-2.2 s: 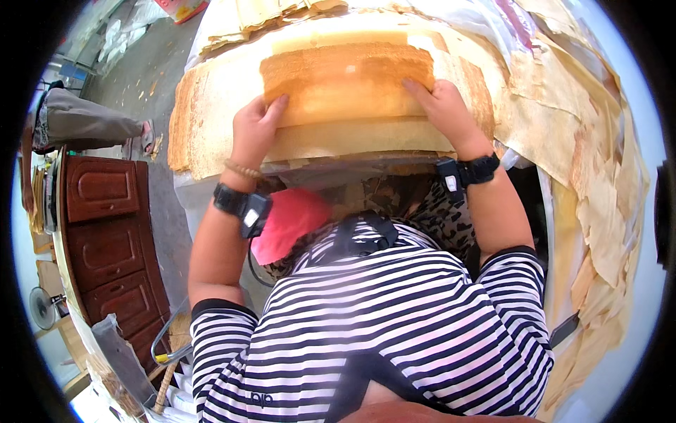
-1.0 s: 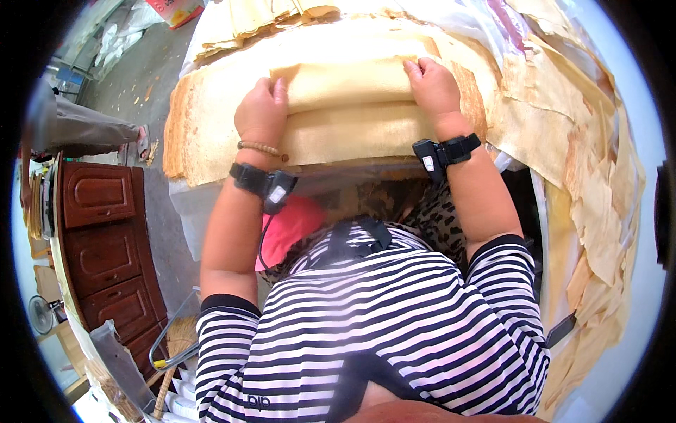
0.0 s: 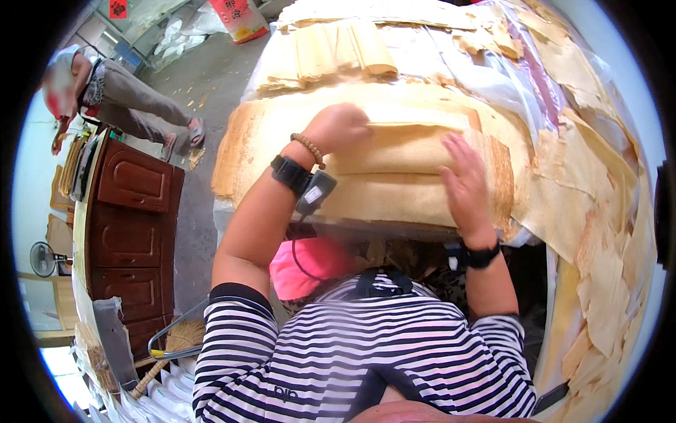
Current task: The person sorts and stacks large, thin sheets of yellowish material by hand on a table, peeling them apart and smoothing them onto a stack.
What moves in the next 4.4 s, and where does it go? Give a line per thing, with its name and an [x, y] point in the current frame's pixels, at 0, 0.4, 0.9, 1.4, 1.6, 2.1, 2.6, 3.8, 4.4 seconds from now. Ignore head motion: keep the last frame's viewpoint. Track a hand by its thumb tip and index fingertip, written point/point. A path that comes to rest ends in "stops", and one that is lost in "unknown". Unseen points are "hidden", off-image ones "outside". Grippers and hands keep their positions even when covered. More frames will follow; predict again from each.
thin yellowish sheet: [393, 148] [336, 46] [296, 57] stops
thin yellowish sheet: [264, 137] [264, 137] [264, 137] [375, 159] [378, 164] [374, 165] [390, 166] [365, 144] [368, 154]
left hand: [366, 125]/[358, 128] [322, 42]/[306, 35] [355, 206]/[368, 177] [362, 195]/[372, 185] [359, 201]/[371, 190] [310, 198]/[323, 181] [271, 191]/[283, 169] [297, 197]/[297, 186] [322, 228]/[324, 221]
right hand: [441, 166]/[446, 138] [467, 239]/[457, 231] [493, 232]/[478, 228] [463, 239]/[435, 234] [484, 226]/[459, 212] [448, 230]/[426, 227] [447, 231]/[426, 224] [305, 172]/[301, 156] [371, 208]/[363, 210]

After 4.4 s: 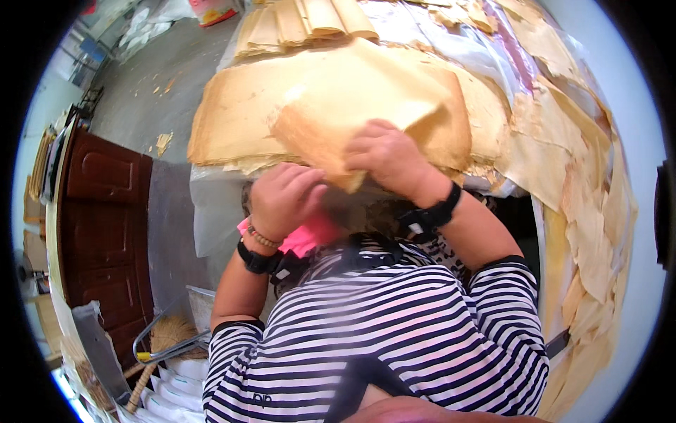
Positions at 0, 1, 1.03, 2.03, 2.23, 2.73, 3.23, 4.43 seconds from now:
thin yellowish sheet: [357, 106] [395, 102] [393, 102] [401, 102] [395, 105] [408, 97] [339, 9] [294, 22]
left hand: [314, 180]/[317, 171] [342, 114]/[332, 113] [342, 112]/[332, 107] [346, 85]/[332, 91] [345, 89]/[332, 92] [369, 105]/[376, 90] [340, 32]/[326, 18] [381, 85]/[381, 84]
right hand: [362, 159]/[354, 162] [427, 100]/[438, 77] [421, 111]/[428, 87] [441, 90]/[451, 92] [405, 100]/[413, 79] [442, 116]/[447, 96] [469, 127]/[469, 117] [487, 135]/[467, 127]

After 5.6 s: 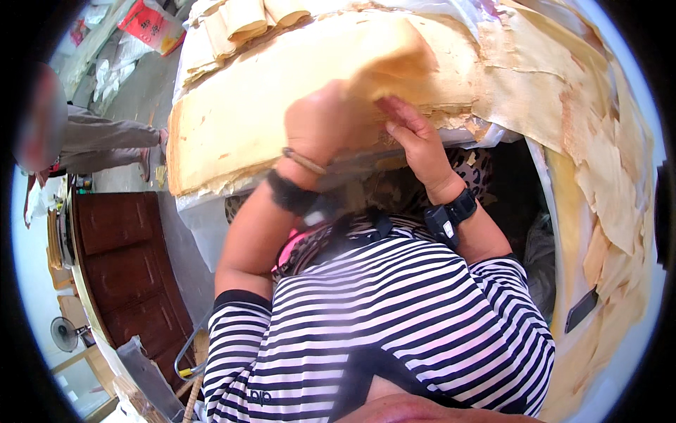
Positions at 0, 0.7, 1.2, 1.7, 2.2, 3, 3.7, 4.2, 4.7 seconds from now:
thin yellowish sheet: [382, 66] [173, 34] [332, 86] [340, 79] [350, 86] [371, 69] [371, 73] [367, 74] [394, 63]
right hand: [390, 124]/[379, 106] [356, 176]/[336, 165] [442, 111]/[434, 104] [466, 89]/[458, 92] [477, 92]/[453, 89] [481, 97]/[450, 95] [444, 103]/[437, 102] [449, 102]/[436, 111] [456, 95]/[453, 97]

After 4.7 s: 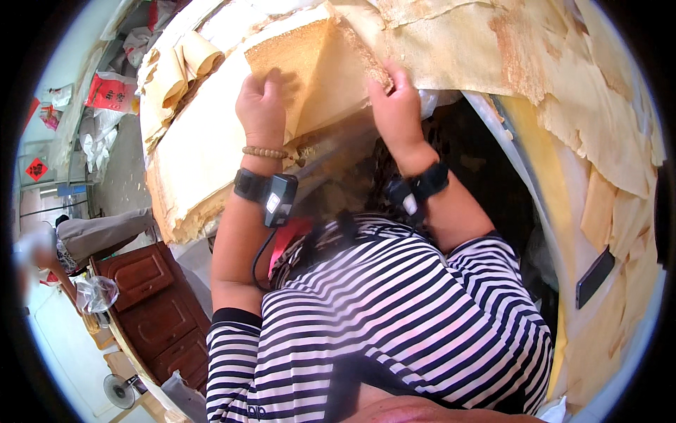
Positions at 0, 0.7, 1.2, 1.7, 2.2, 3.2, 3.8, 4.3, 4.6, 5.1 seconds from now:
thin yellowish sheet: [290, 74] [269, 65] [237, 88] [201, 124] [155, 162] [215, 109] [193, 145] [215, 152] [233, 138] [244, 121]
thin yellowish sheet: [354, 74] [198, 157] stops
left hand: [279, 68]/[283, 72] [245, 70]/[249, 72] [194, 86]/[200, 80] [136, 158]/[141, 153] [90, 201]/[89, 191] [260, 148]/[237, 135] [199, 149]/[204, 132] [200, 228]/[205, 217] [186, 214]/[189, 206] [148, 164]/[137, 151]
right hand: [366, 77]/[368, 79] [288, 63]/[296, 45] [261, 72]/[273, 45] [264, 88]/[271, 58] [259, 98]/[266, 67] [140, 112]/[152, 122] [39, 141]/[62, 129] [314, 82]/[308, 84] [344, 81]/[334, 80] [359, 95]/[346, 92]

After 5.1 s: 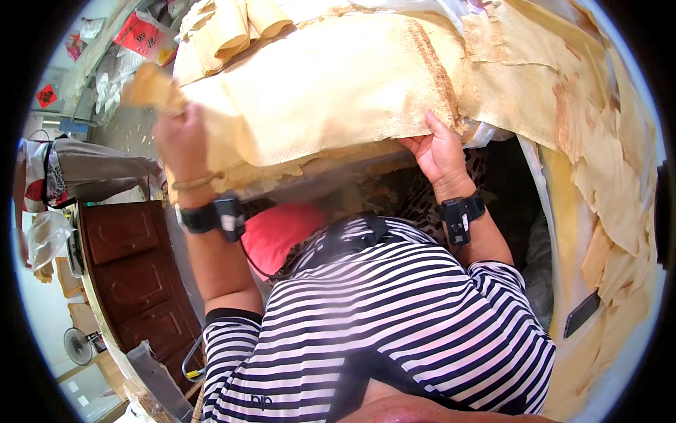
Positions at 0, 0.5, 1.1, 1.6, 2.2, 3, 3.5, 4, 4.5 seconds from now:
thin yellowish sheet: [317, 95] [374, 76] [367, 88] [369, 86] [381, 83] [374, 76] [306, 57] [331, 111] [321, 112]
left hand: [189, 106]/[180, 88] [403, 116]/[409, 91] [343, 116]/[336, 87] [412, 127]/[417, 107] [377, 129]/[383, 107] [292, 131]/[301, 122] [306, 172]/[316, 162] [240, 161]/[238, 121] [255, 177]/[237, 137]
right hand: [429, 109]/[415, 101] [480, 110]/[434, 89] [484, 127]/[427, 105] [501, 136]/[432, 111] [451, 107]/[429, 111] [443, 24]/[438, 32] [351, 98]/[334, 97] [391, 126]/[385, 118] [376, 149]/[360, 142]

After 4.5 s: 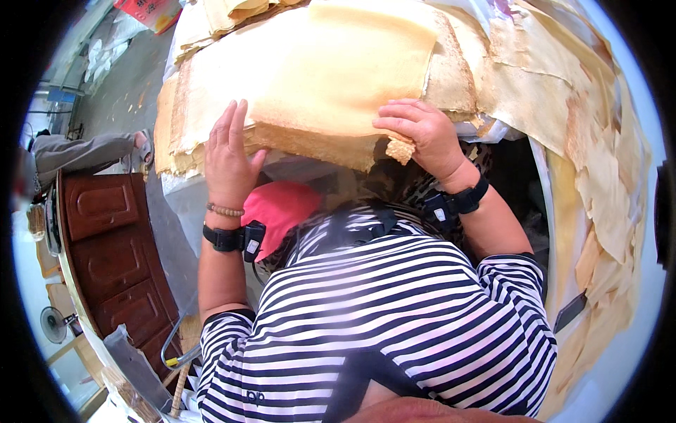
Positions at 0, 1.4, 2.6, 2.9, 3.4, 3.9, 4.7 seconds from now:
thin yellowish sheet: [343, 85] [368, 81] [376, 67] [365, 62] [358, 53] [352, 58] [202, 13]
left hand: [257, 147]/[246, 99] [292, 75]/[288, 72] [323, 103]/[341, 67] [291, 71]/[293, 70] [332, 61]/[329, 23] [363, 83]/[347, 46] [176, 17]/[177, 6]
right hand: [395, 130]/[380, 121] [403, 95]/[406, 98] [410, 104]/[392, 80] [416, 63]/[409, 58] [399, 38]/[406, 36] [377, 69]/[381, 40] [425, 41]/[419, 32]

